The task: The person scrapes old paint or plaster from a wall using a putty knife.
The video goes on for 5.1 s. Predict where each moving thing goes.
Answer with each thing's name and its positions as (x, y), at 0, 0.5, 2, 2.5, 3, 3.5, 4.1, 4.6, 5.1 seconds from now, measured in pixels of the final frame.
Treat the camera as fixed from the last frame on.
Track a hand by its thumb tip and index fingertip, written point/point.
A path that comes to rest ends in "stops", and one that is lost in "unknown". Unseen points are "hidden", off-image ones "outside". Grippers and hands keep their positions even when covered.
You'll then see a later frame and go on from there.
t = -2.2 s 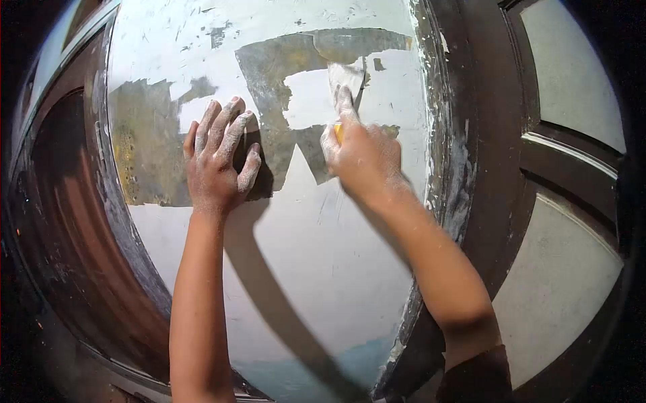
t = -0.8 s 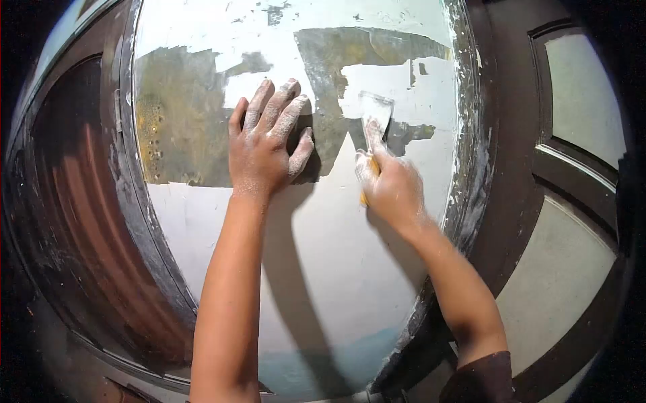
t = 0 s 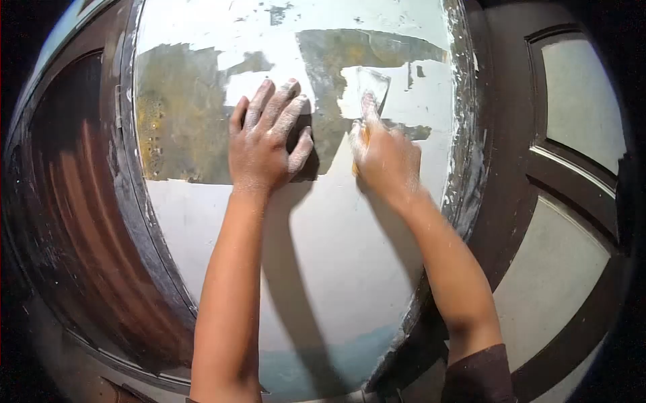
putty knife with yellow handle: (371, 102) (388, 128) (435, 110) (442, 88) (432, 102) (432, 123) (433, 91) (421, 130) (427, 95)
left hand: (300, 131)/(300, 99) (297, 134)/(301, 101) (344, 113)/(346, 71) (344, 112)/(346, 71) (342, 115)/(343, 73) (340, 112)/(342, 71) (340, 114)/(340, 75) stops
right hand: (356, 133)/(370, 95) (384, 153)/(386, 137) (433, 136)/(433, 124) (442, 109)/(439, 97) (433, 125)/(433, 112) (427, 143)/(430, 117) (425, 116)/(431, 95) (415, 157)/(422, 125) (422, 121)/(424, 104)

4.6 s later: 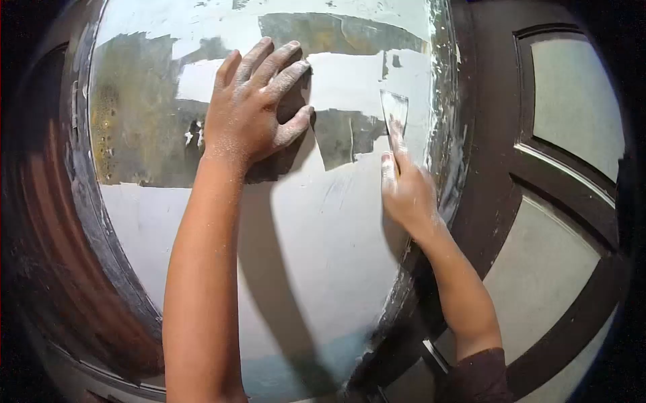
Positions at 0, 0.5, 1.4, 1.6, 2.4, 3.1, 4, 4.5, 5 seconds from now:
putty knife with yellow handle: (396, 124) (403, 86) (414, 90) (397, 133) (402, 114) (390, 139) (412, 88) (410, 101) (406, 125)
right hand: (389, 154)/(397, 118) (397, 115)/(400, 96) (405, 118)/(407, 107) (387, 162)/(397, 129) (393, 148)/(399, 118) (381, 173)/(390, 138) (409, 115)/(409, 102) (401, 126)/(407, 103) (394, 155)/(406, 117)

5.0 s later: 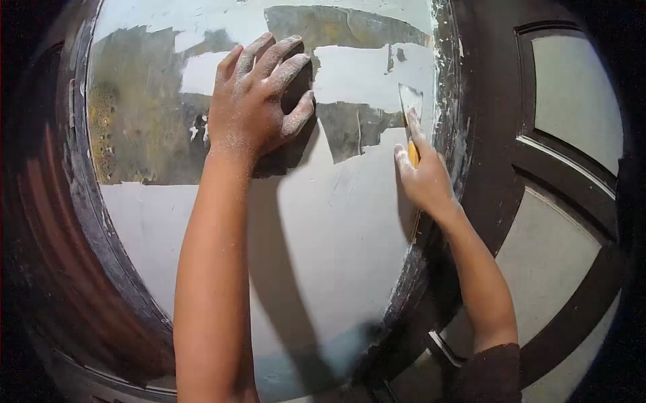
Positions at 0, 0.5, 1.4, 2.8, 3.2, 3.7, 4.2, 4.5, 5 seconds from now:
putty knife with yellow handle: (412, 118) (415, 101) (419, 79) (402, 99) (382, 106) (373, 85) (338, 101) (296, 121) (294, 133)
left hand: (302, 92)/(303, 58) (301, 90)/(302, 57) (302, 91)/(300, 59) (299, 93)/(298, 61) (297, 92)/(298, 59) (277, 91)/(301, 58) (296, 80)/(298, 58) (299, 122)/(301, 134) (298, 149)/(288, 112)
right hand: (401, 147)/(411, 110) (408, 121)/(415, 100) (419, 104)/(419, 68) (390, 127)/(400, 94) (373, 139)/(379, 105) (369, 119)/(371, 82) (333, 137)/(335, 118) (309, 181)/(314, 110) (383, 90)/(389, 52)

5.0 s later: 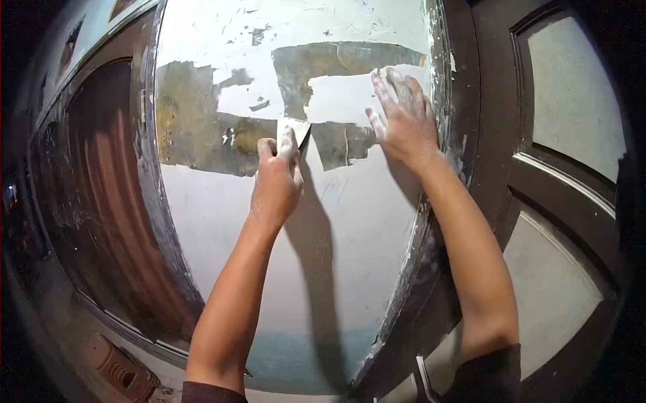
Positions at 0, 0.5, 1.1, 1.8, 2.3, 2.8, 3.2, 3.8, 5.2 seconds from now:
putty knife with yellow handle: (293, 145) (292, 146) (293, 144) (290, 132) (289, 133) (289, 125) (289, 134) (291, 122) (293, 119)
left hand: (295, 157)/(290, 129) (291, 163)/(300, 139) (290, 171)/(301, 139) (286, 153)/(299, 130) (288, 149)/(297, 129) (287, 141)/(297, 122) (288, 148)/(298, 127) (290, 139)/(299, 119) (292, 142)/(302, 110)
right hand: (370, 111)/(376, 76) (370, 119)/(377, 86) (372, 120)/(380, 88) stops

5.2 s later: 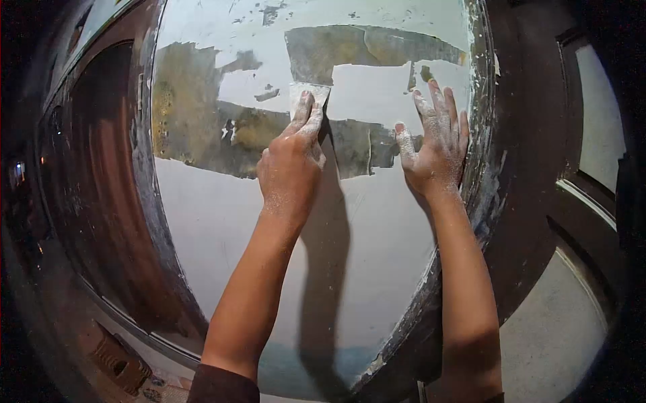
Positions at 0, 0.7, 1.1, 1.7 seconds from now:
putty knife with yellow handle: (307, 113) (310, 87) (303, 141) (306, 119)
left hand: (304, 141)/(319, 103) (309, 116)/(318, 90) (304, 169)/(316, 128) (306, 143)/(319, 109)
right hand: (401, 127)/(415, 93) (401, 107)/(422, 68) stops

